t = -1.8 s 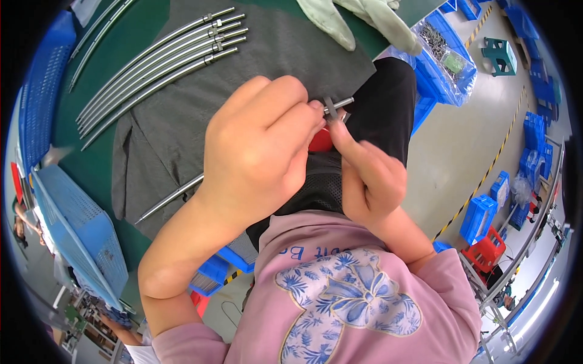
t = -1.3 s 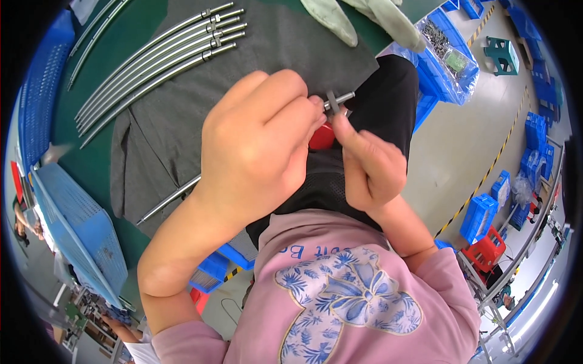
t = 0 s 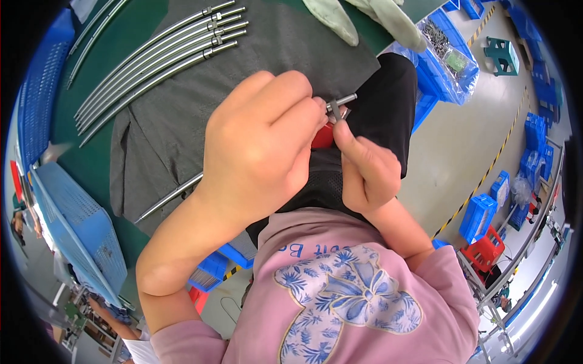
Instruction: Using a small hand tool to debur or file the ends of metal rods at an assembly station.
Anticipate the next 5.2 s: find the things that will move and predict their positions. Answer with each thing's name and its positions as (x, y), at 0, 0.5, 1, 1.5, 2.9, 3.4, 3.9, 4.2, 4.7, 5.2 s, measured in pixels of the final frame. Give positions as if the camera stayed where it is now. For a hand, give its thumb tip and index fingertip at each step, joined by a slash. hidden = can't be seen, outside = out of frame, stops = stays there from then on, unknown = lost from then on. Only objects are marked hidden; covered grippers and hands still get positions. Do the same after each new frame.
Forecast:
small flat metal file: (336, 111) (336, 110) (336, 117) (333, 110) (340, 108) (335, 98) (342, 98) (343, 97) (346, 102) (346, 108)
left hand: (302, 126)/(311, 114) (310, 110)/(306, 116) (304, 119)/(311, 112) (305, 121)/(310, 115) (300, 105)/(307, 98) (304, 109)/(309, 99) (310, 111)/(316, 101) (311, 111)/(318, 102) (314, 116)/(318, 106) (312, 115)/(315, 108)
right hand: (343, 148)/(334, 118) (343, 144)/(332, 115) (344, 150)/(336, 123) (341, 145)/(334, 118) (346, 157)/(342, 127) (353, 153)/(340, 116) (371, 157)/(342, 115) (375, 160)/(348, 114) (375, 160)/(349, 121) (369, 164)/(346, 128)

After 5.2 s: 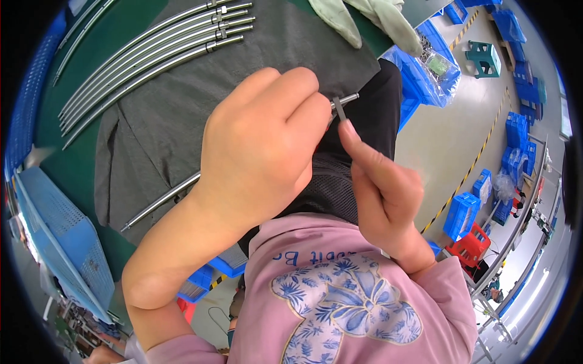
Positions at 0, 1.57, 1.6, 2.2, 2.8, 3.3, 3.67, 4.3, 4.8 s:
steel rod with nut: (191, 180) (188, 181) (191, 183) (183, 182) (176, 186) (174, 189) (179, 185) (196, 170) (198, 172)
small flat metal file: (341, 110) (334, 106) (337, 115) (322, 80) (374, 135) (381, 118) (369, 123) (342, 105) (339, 100)
left hand: (308, 117)/(312, 110) (307, 119)/(310, 112) (308, 123)/(311, 115) (305, 117)/(307, 111) (297, 120)/(301, 114) (289, 122)/(295, 113) (296, 116)/(303, 109) (317, 116)/(309, 113) (314, 117)/(318, 112)
right hand: (363, 165)/(342, 130) (352, 150)/(338, 114) (353, 155)/(340, 120) (345, 141)/(324, 103) (374, 173)/(374, 147) (364, 156)/(369, 122) (367, 157)/(371, 116) (366, 162)/(348, 124) (353, 156)/(340, 119)

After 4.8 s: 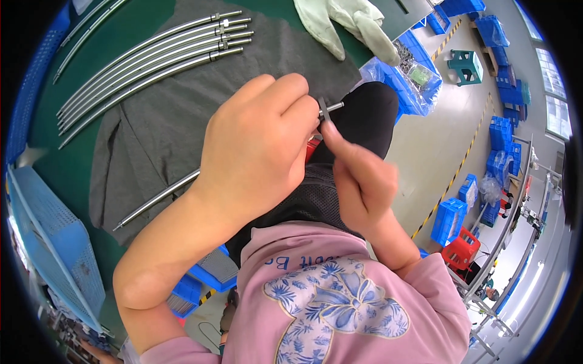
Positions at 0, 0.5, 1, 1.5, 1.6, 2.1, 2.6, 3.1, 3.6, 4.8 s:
steel rod with nut: (191, 177) (184, 179) (173, 183) stops
small flat metal file: (324, 110) (321, 142) (343, 119) (322, 121) (320, 120) (317, 112) (319, 123) (319, 118) (317, 104) (335, 143)
left hand: (301, 125)/(304, 120) (295, 118)/(298, 115) (289, 121)/(291, 118) (289, 120)/(294, 115) (292, 118)/(297, 116) (293, 123)/(297, 117) (293, 125)/(297, 119) stops
right hand: (338, 163)/(325, 126) (333, 172)/(326, 144) (349, 167)/(354, 126) (336, 170)/(329, 129) (334, 168)/(326, 130) (333, 161)/(321, 119) (324, 171)/(319, 131) (322, 162)/(321, 125) (321, 154)/(315, 115) (331, 172)/(334, 145)

